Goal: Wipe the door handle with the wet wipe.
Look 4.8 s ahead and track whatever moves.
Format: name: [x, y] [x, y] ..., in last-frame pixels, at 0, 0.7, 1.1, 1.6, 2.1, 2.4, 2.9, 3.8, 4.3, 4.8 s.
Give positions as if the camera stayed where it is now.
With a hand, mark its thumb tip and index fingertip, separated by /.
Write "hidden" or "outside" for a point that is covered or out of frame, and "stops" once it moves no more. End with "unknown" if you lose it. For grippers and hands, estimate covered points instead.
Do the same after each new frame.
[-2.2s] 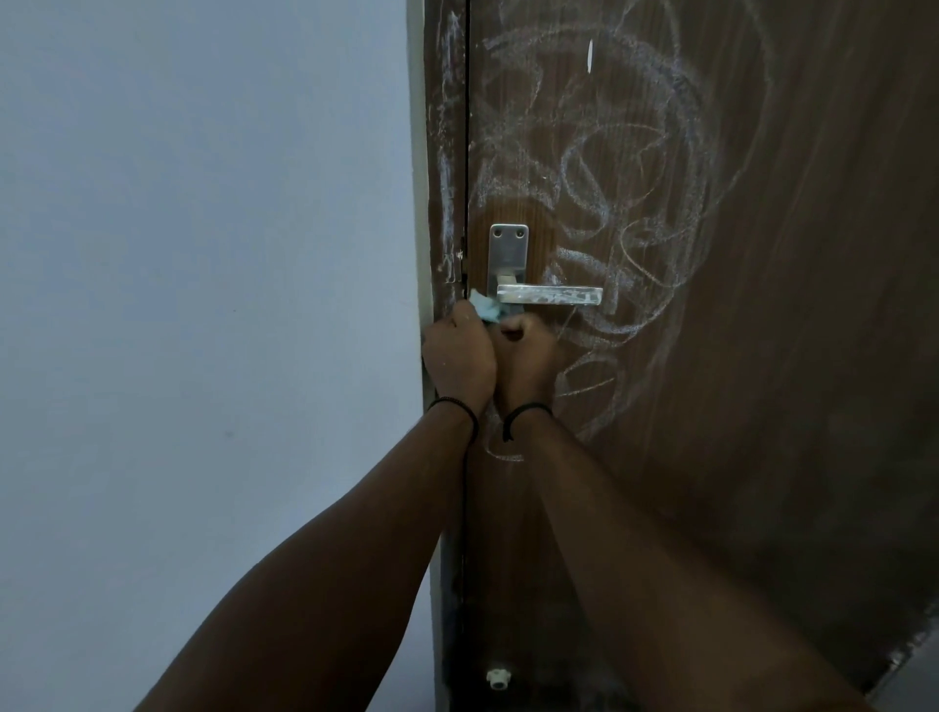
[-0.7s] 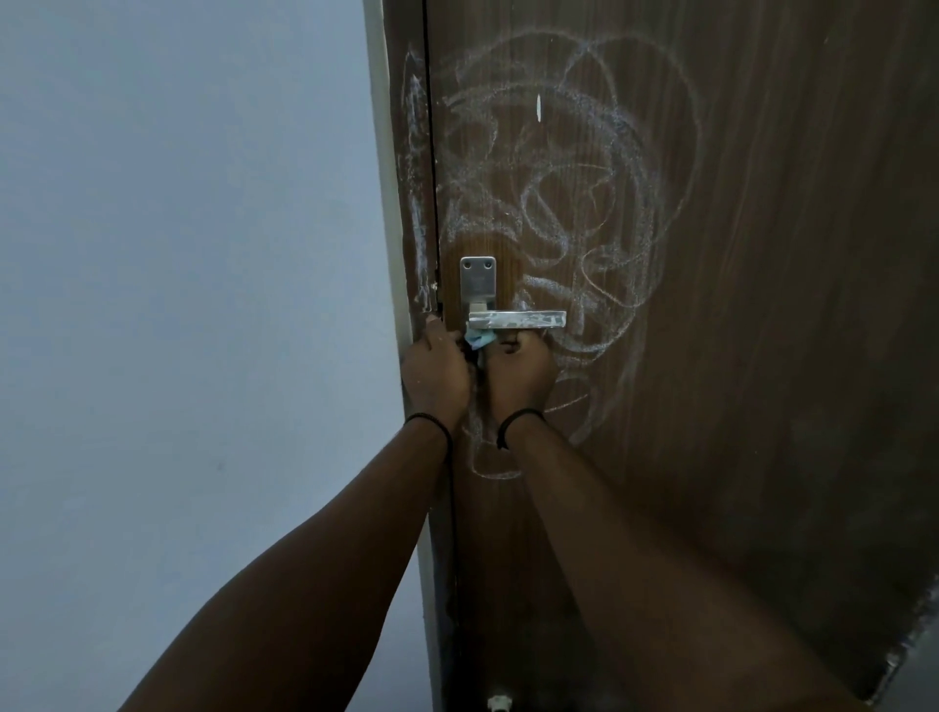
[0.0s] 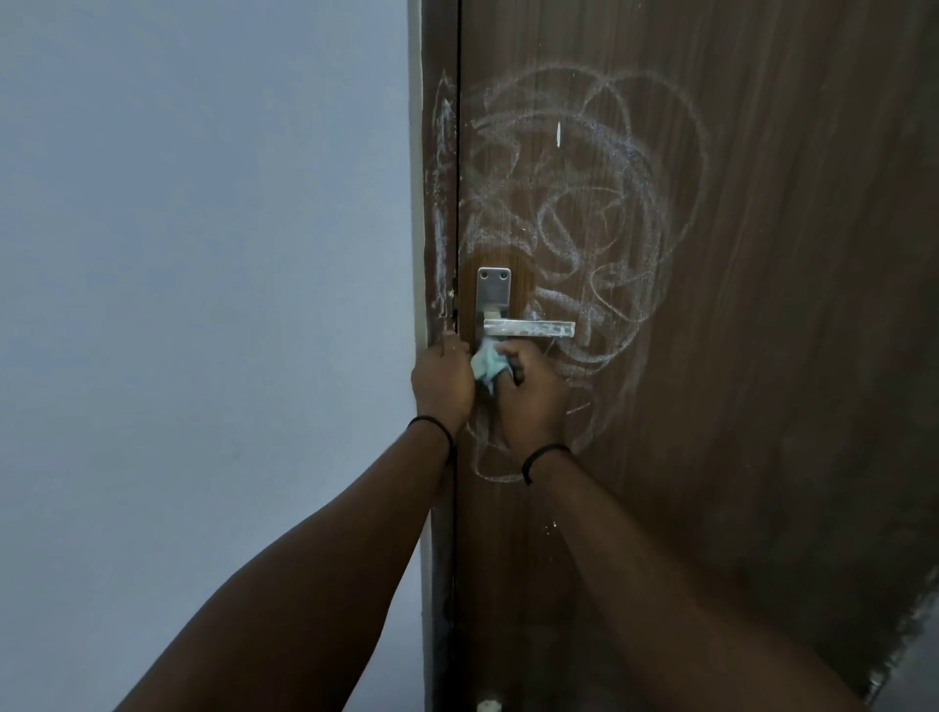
light blue wet wipe: [489, 363] [485, 330] [487, 328] [557, 328] [518, 338] [563, 325] [580, 331] [514, 314] [499, 321] [499, 311]
left hand: [450, 336]/[476, 355] [455, 346]/[476, 346] [457, 341]/[480, 344] [459, 333]/[471, 328] [456, 339]/[465, 333] [471, 336]/[487, 331] [473, 325]/[470, 306] [472, 325]/[485, 316] stops
right hand: [504, 373]/[494, 354] [516, 339]/[502, 324] [515, 321]/[502, 322] [579, 332]/[567, 304] [521, 348]/[526, 343] [565, 337]/[565, 338] [581, 330]/[583, 341] [516, 333]/[519, 333] [506, 340]/[508, 342] [510, 325]/[512, 327]

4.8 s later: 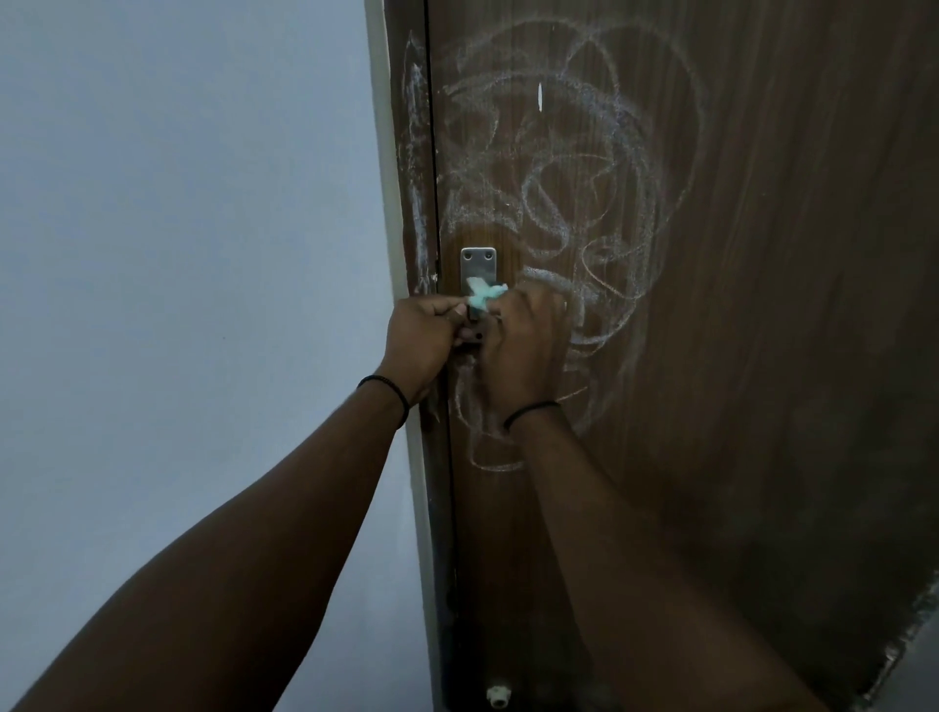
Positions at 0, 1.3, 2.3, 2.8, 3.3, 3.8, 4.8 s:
light blue wet wipe: [484, 294] [552, 309] [475, 285] [464, 292] [470, 281] [474, 328] [499, 343]
left hand: [456, 309]/[469, 303] [458, 311]/[466, 299] [457, 344]/[485, 339] [438, 307]/[447, 294] [466, 282]/[467, 279] [466, 330]/[467, 330] [470, 357]/[482, 357]
right hand: [497, 307]/[499, 310] [564, 308]/[555, 307] [487, 286]/[483, 286] [491, 282]/[468, 280] [479, 288]/[478, 297] [508, 267]/[499, 275] [509, 335]/[511, 339]

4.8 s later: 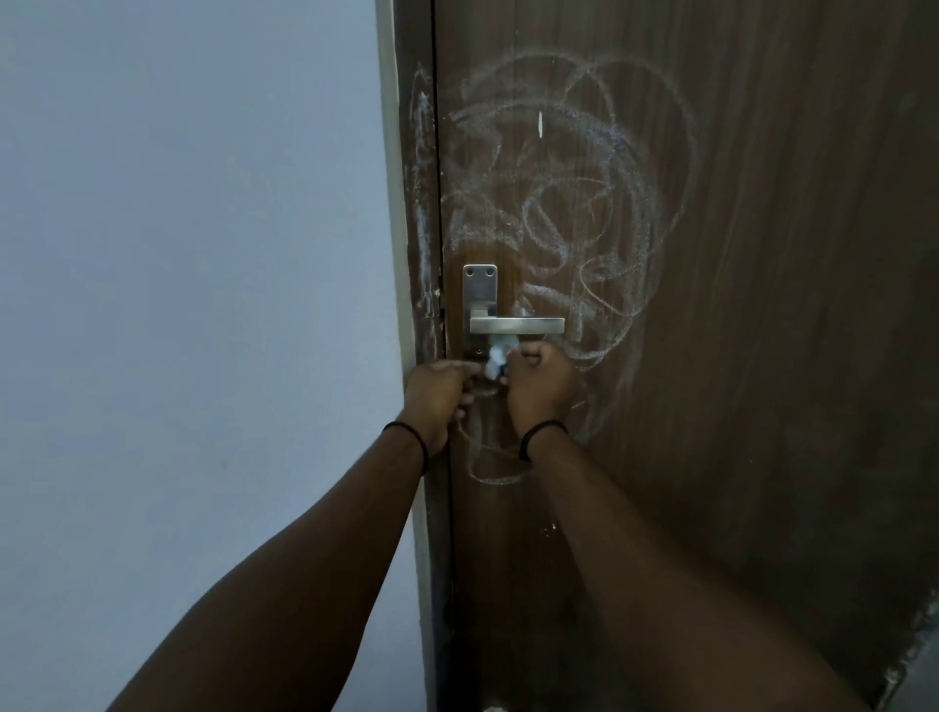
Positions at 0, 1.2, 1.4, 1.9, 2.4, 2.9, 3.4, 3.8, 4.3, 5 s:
light blue wet wipe: [499, 357] [491, 362] [490, 357] [465, 320] [504, 278] [446, 259] [464, 283] [462, 328] [462, 254] [437, 234]
left hand: [471, 370]/[482, 370] [467, 380]/[474, 364] [463, 379]/[475, 364] [442, 345]/[466, 358] [447, 286]/[479, 315] [450, 271]/[459, 254] [451, 298]/[463, 299] [453, 346]/[473, 350] [442, 270]/[466, 259] [454, 302]/[463, 281]
right hand: [509, 350]/[511, 353] [509, 354]/[507, 356] [501, 344]/[504, 353] [482, 338]/[474, 340] [510, 286]/[497, 289] [468, 272]/[459, 278] [475, 271]/[461, 279] [471, 311]/[462, 313] [483, 256]/[469, 252] [454, 243]/[451, 248]

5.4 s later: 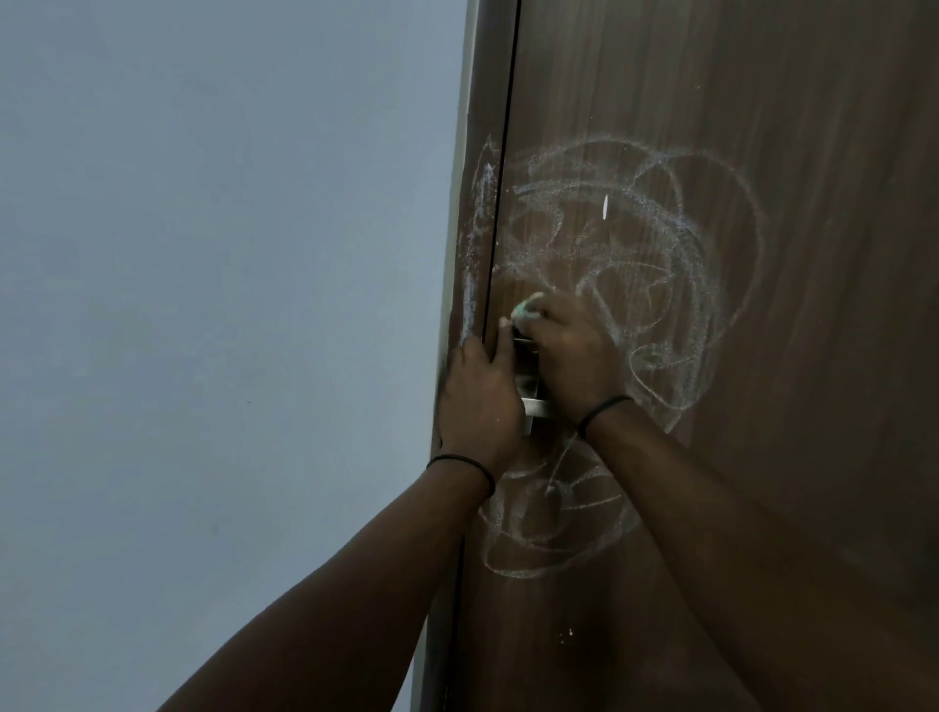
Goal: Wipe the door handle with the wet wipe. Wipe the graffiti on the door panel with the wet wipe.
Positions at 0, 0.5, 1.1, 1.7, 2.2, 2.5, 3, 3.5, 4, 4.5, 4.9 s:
light blue wet wipe: [525, 308] [560, 284] [496, 252] [545, 218] [533, 211] [511, 200] [541, 162] [595, 132] [602, 154] [672, 172] [699, 167]
left hand: [504, 368]/[499, 311] [513, 366]/[521, 313] [529, 373]/[524, 323] [529, 365]/[521, 313] [537, 340]/[528, 281] [538, 341]/[530, 286] [536, 337]/[526, 289] [534, 290]/[526, 236] [548, 246]/[542, 188] [546, 245]/[541, 190] [547, 249]/[539, 195]
right hand: [529, 330]/[525, 324] [569, 291]/[559, 295] [513, 311]/[492, 262] [547, 285]/[539, 227] [539, 277]/[529, 222] [507, 261]/[503, 205] [535, 221]/[533, 167] [576, 185]/[584, 132] [581, 217]/[589, 159] [656, 231]/[666, 170] [675, 222]/[694, 163]

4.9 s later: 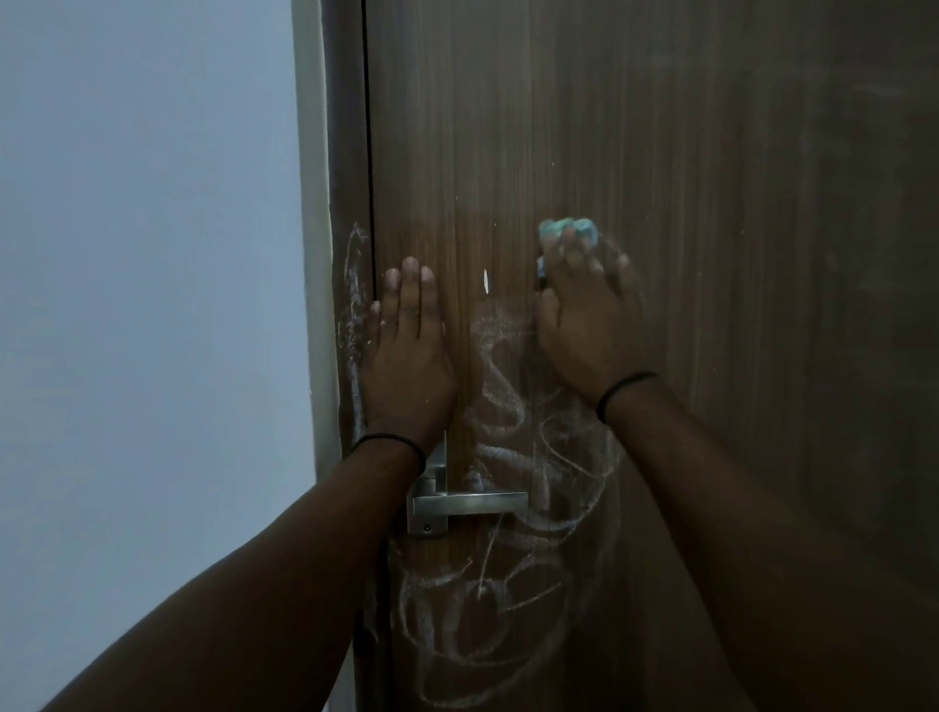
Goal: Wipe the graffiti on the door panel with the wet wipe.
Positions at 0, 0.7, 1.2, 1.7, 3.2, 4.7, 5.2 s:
light blue wet wipe: [566, 235] [601, 271] [540, 262] [495, 281] [572, 314] [618, 334] [639, 296]
left hand: [432, 329]/[418, 275] [429, 337]/[417, 278] [427, 346]/[419, 283] [436, 344]/[418, 286] [449, 362]/[425, 303] [443, 381]/[428, 322] [452, 378]/[436, 318]
right hand: [555, 289]/[563, 232] [585, 328]/[593, 271] [516, 320]/[529, 265] [487, 349]/[487, 289] [562, 373]/[564, 317] [598, 390]/[605, 336] [607, 345]/[629, 297]

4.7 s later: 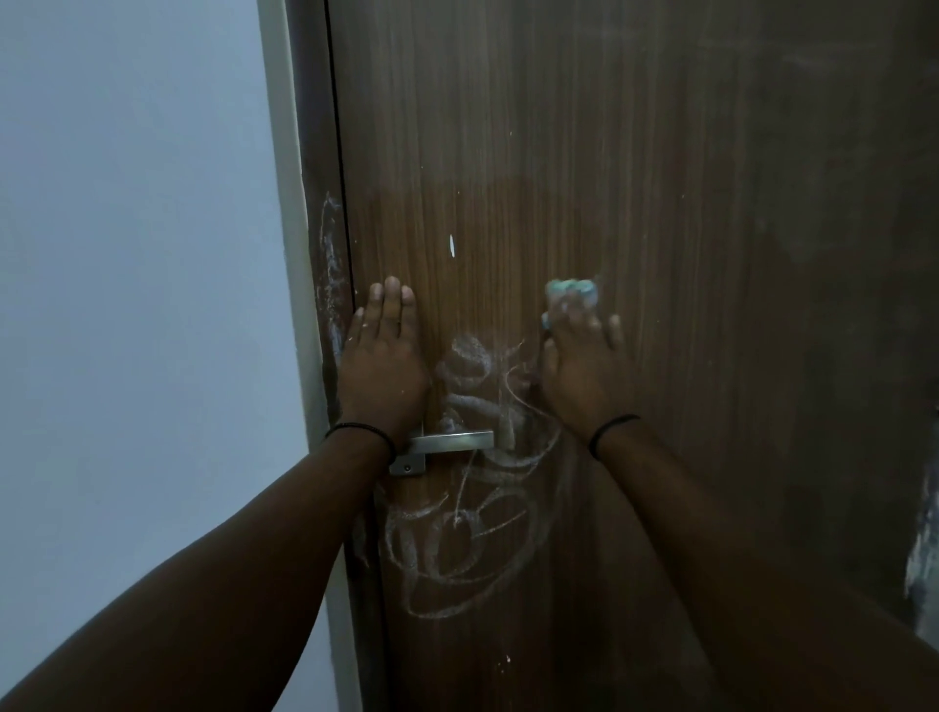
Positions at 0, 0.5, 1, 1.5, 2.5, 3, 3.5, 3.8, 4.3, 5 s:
light blue wet wipe: [571, 294] [589, 258] [526, 319] [536, 291] [438, 366] [452, 379] [520, 356] [545, 334] [551, 339] [583, 320]
left hand: [415, 339]/[400, 286] [423, 336]/[407, 282] [426, 350]/[407, 297] [407, 365]/[408, 306] [401, 359]/[408, 302] [407, 358]/[406, 303] [413, 365]/[410, 310] [418, 365]/[409, 308] [442, 363]/[445, 314] [441, 367]/[444, 316]
right hand: [553, 344]/[560, 296] [561, 303]/[581, 260] [515, 374]/[517, 323] [520, 340]/[527, 293] [452, 376]/[446, 365] [463, 377]/[453, 370] [534, 358]/[525, 348] [554, 343]/[544, 334] [557, 346]/[547, 341] [597, 325]/[582, 321]

